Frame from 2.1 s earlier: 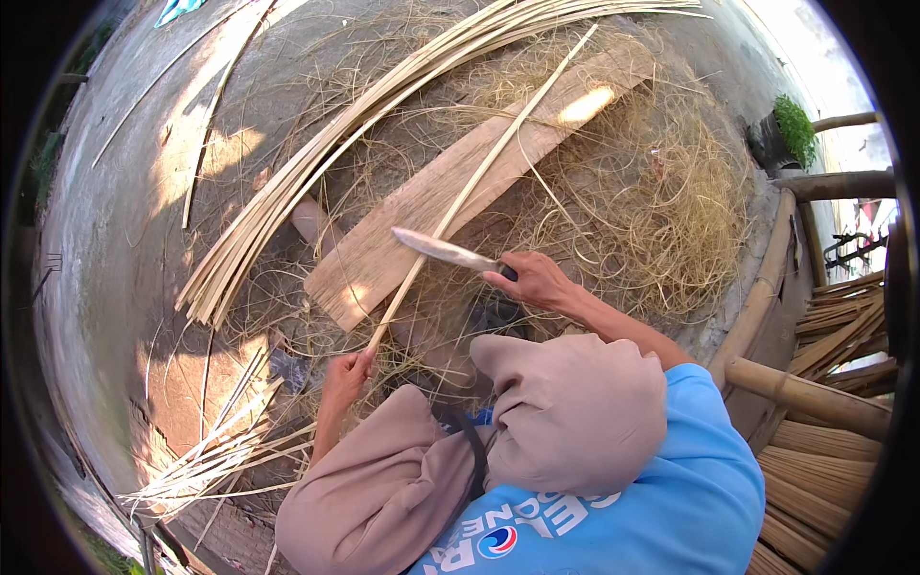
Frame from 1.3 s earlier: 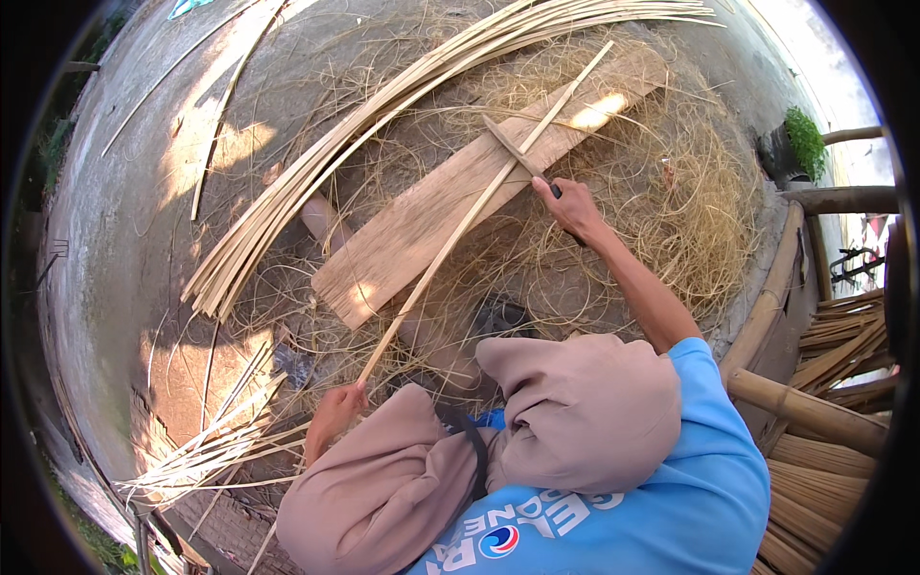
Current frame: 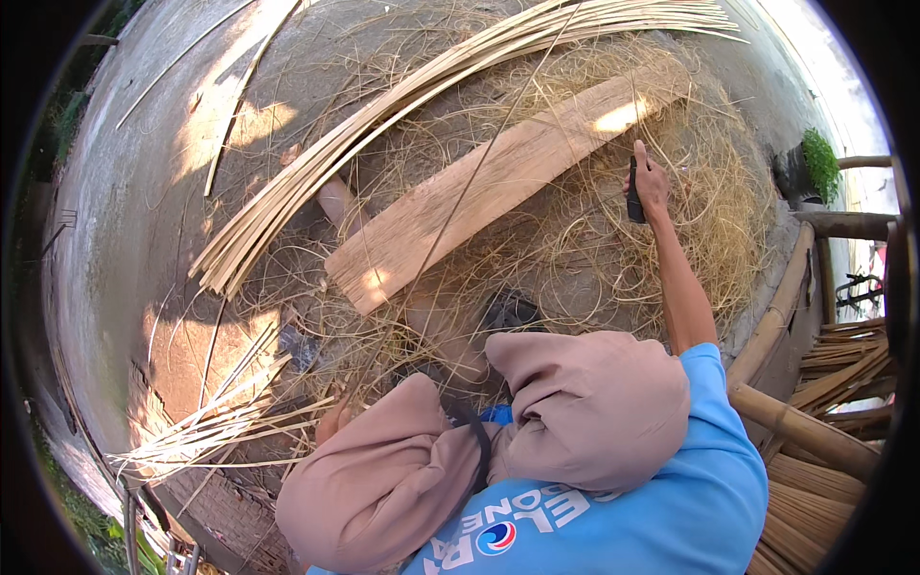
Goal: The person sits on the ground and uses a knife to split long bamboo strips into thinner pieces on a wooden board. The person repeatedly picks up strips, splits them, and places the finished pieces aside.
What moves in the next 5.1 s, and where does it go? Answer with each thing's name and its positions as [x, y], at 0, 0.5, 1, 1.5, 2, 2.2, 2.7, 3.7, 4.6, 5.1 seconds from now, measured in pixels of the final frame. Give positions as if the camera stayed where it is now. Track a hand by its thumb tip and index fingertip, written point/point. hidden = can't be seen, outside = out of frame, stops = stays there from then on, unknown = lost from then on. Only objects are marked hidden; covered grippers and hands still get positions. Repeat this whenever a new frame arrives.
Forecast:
knife with black handle: [635, 170] [469, 276] [514, 194] [586, 163] [520, 196] [577, 155] [524, 199] [597, 141] [570, 190] [514, 226]
long bamboo strip: [438, 237] [456, 238] [455, 250] [455, 259] [445, 251] [437, 266] [437, 286] [439, 281] [449, 277] [452, 275]
left hand: [358, 403]/[359, 393] [406, 314]/[400, 302] [378, 353]/[378, 342] [360, 383]/[353, 397] [381, 338]/[370, 349] [341, 391]/[329, 397] [358, 378]/[346, 363] [386, 364]/[384, 371] [416, 318]/[413, 302] [411, 325]/[407, 310]
right hand: [638, 143]/[629, 172] [494, 292]/[512, 297] [529, 228]/[552, 240] [585, 165]/[602, 194] [535, 222]/[556, 240] [585, 176]/[604, 204] [534, 227]/[548, 243] [600, 150]/[617, 177] [570, 212]/[583, 233] [533, 256]/[547, 266]

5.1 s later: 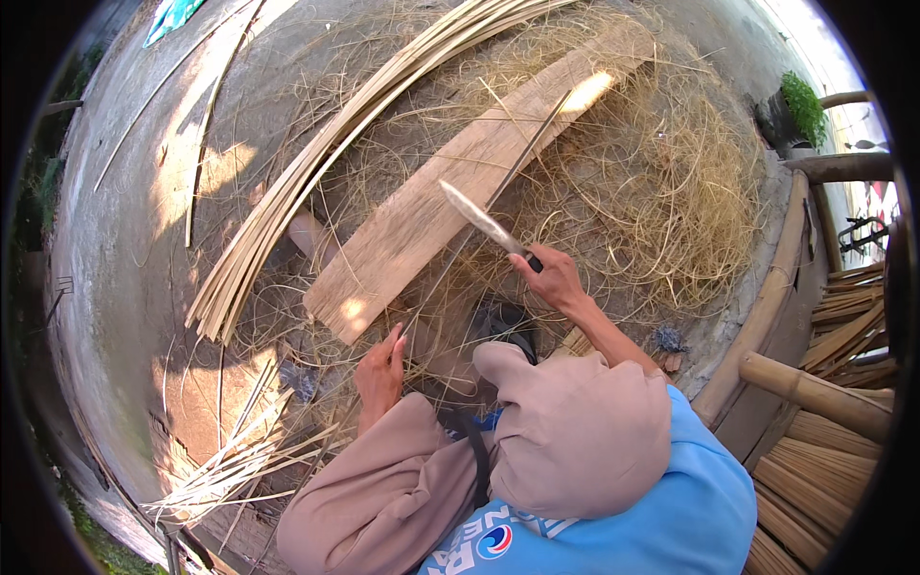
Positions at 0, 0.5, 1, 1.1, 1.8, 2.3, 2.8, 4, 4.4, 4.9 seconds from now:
knife with black handle: [492, 227] [470, 240] [505, 156] [502, 166] [482, 224] [516, 205] [568, 138] [560, 142] [444, 291] [468, 276]
long bamboo strip: [436, 286] [425, 277] [434, 272] [433, 275] [428, 273] [432, 283] [427, 269] [427, 274] [410, 292] [410, 287]
left hand: [401, 342]/[395, 327] [396, 339]/[401, 347] [401, 340]/[408, 350] [401, 343]/[408, 353] [400, 315]/[407, 332] [398, 319]/[400, 352] [379, 322]/[380, 354] [399, 333]/[393, 316] [387, 328]/[382, 316] [393, 316]/[387, 309]
right hand: [514, 256]/[533, 262] [497, 267]/[522, 266] [525, 180]/[552, 195] [529, 191]/[555, 201] [497, 251]/[517, 261] [516, 250]/[534, 254] [568, 175]/[582, 198] [561, 167]/[579, 190] [481, 285]/[503, 280] [515, 255]/[536, 251]

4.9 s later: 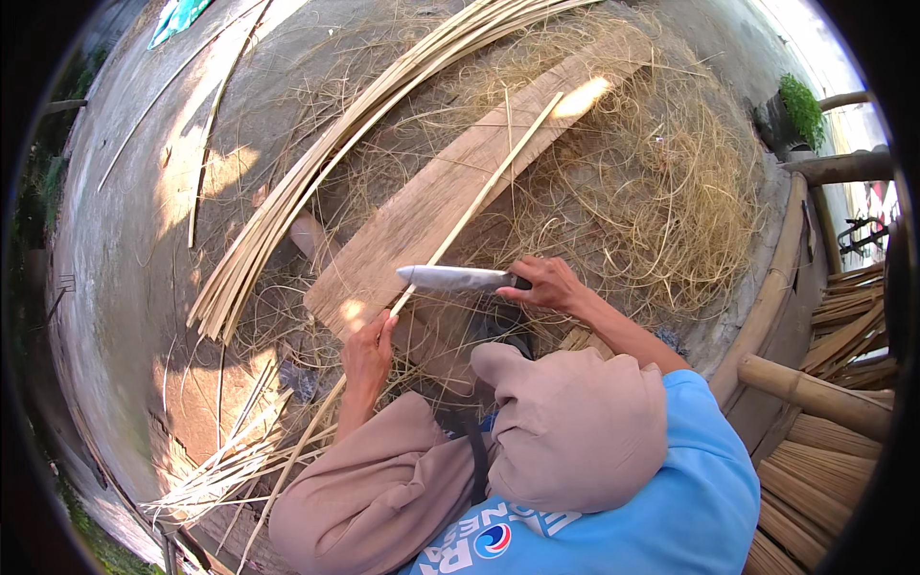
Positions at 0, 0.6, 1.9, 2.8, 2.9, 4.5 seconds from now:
knife with black handle: [466, 279] [566, 149] [548, 254] [548, 254] [548, 254] [629, 151]
long bamboo strip: [410, 290] [415, 294] [210, 303] [285, 430] [284, 436] hidden
left hand: [393, 319]/[388, 312] [393, 329]/[387, 321] [148, 438]/[130, 410] [320, 402]/[330, 388] [307, 413]/[314, 401] [250, 236]/[245, 232]
right hand: [513, 259]/[535, 256] [568, 182]/[586, 202] [541, 75]/[544, 87] [392, 371]/[403, 358] [405, 375]/[413, 364] [616, 196]/[646, 182]

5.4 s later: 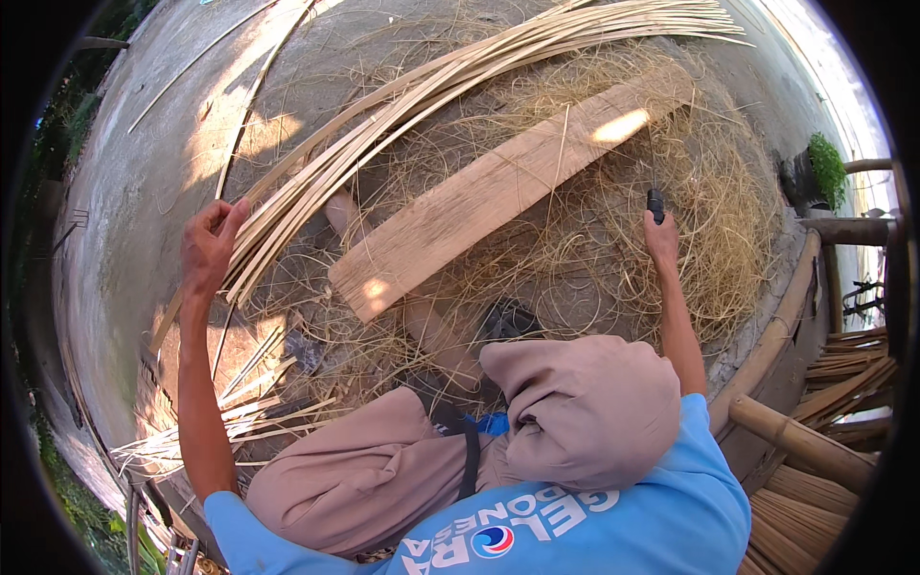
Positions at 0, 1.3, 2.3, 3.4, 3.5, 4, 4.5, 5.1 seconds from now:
knife with black handle: [654, 190] [547, 212] [533, 181] [495, 216] [433, 319] [571, 167] [520, 196] [542, 168]
long bamboo strip: [377, 96] [496, 201] [504, 192] [500, 195] [501, 198] [511, 197] [510, 208] [501, 205]
left hand: [248, 207]/[240, 226] [368, 361]/[370, 378] [340, 389]/[336, 413] [367, 373]/[365, 387] [377, 365]/[373, 376] [367, 385]/[366, 395] [445, 320]/[433, 330] [418, 340]/[412, 354]
right hand: [646, 214]/[656, 225] [570, 233]/[589, 230] [553, 212]/[577, 221] [530, 236]/[551, 251] [492, 292]/[516, 290] [553, 207]/[573, 223] [540, 224]/[562, 240] [563, 197]/[584, 207]

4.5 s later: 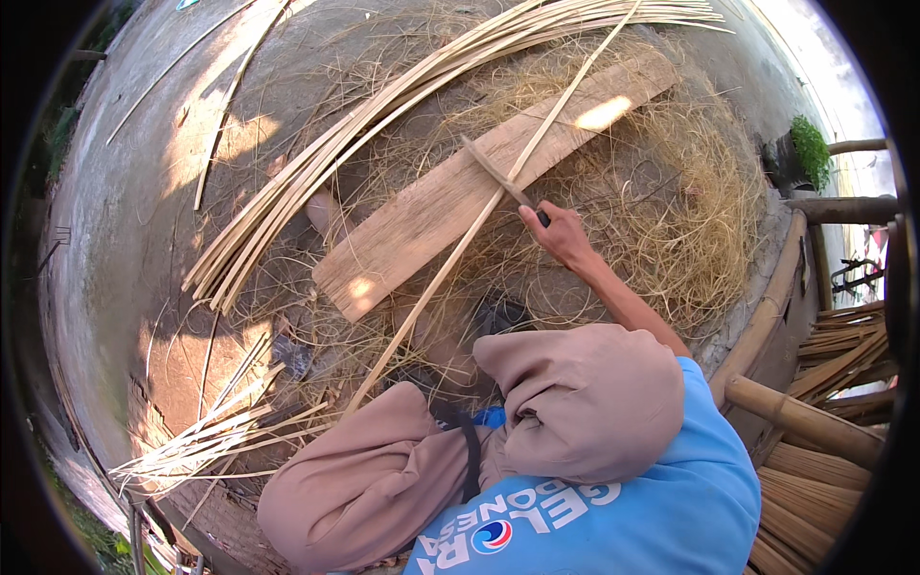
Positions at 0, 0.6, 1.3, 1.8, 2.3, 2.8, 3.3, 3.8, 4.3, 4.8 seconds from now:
knife with black handle: [506, 184] [526, 157] [529, 239] [452, 297] [519, 164] [482, 208] [515, 190] [493, 218] [537, 167] [496, 188]
long bamboo strip: [494, 200] [485, 197] [478, 210] [471, 213] [487, 185] [489, 187] [498, 164] [516, 158] [501, 155] [493, 158]
left hand: [435, 315]/[424, 326] [409, 337]/[403, 352] [345, 433]/[354, 451] [338, 428]/[345, 447] [386, 322]/[388, 334] [374, 347]/[381, 368] [395, 323]/[398, 340] [402, 322]/[396, 335] [398, 314]/[397, 339] [394, 311]/[390, 340]
right hand: [525, 214]/[547, 229] [547, 186]/[568, 195] [537, 242]/[550, 269] [482, 301]/[502, 316] [543, 204]/[556, 187] [492, 243]/[515, 251] [548, 215]/[568, 228] [496, 254]/[525, 255] [541, 192]/[558, 216] [515, 220]/[535, 238]

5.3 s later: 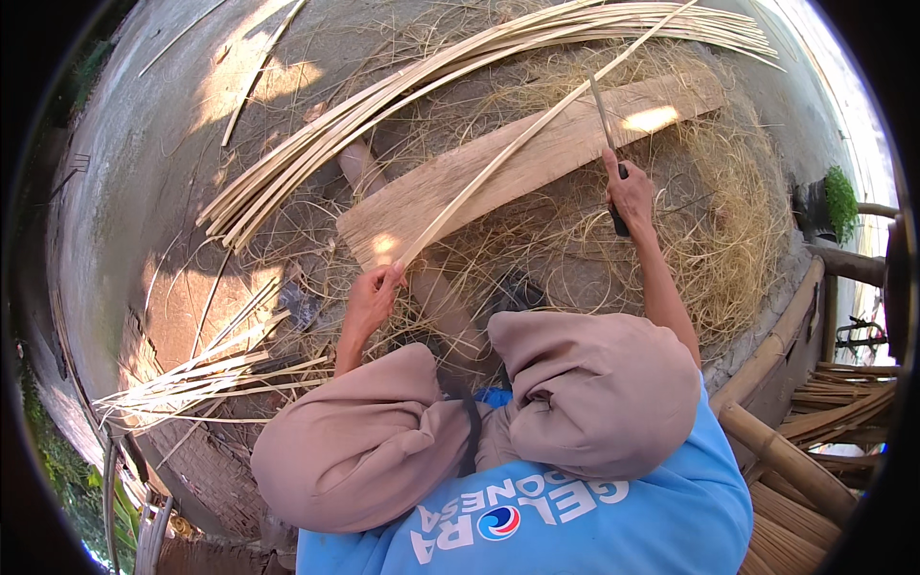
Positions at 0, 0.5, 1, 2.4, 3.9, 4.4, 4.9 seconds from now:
knife with black handle: [609, 144] [448, 270] [472, 232] [435, 257] [446, 234] stops
left hand: [399, 262]/[400, 285] [514, 142]/[473, 125] [575, 187]/[543, 110] [537, 133]/[533, 124] [547, 118]/[533, 118] [538, 111]/[529, 116] [538, 115]/[532, 121]
right hand: [603, 157]/[610, 189] [483, 296]/[484, 297] [510, 270]/[506, 267] [487, 305]/[480, 292] [481, 270]/[481, 267] [476, 299]/[476, 286] [473, 289]/[473, 272]

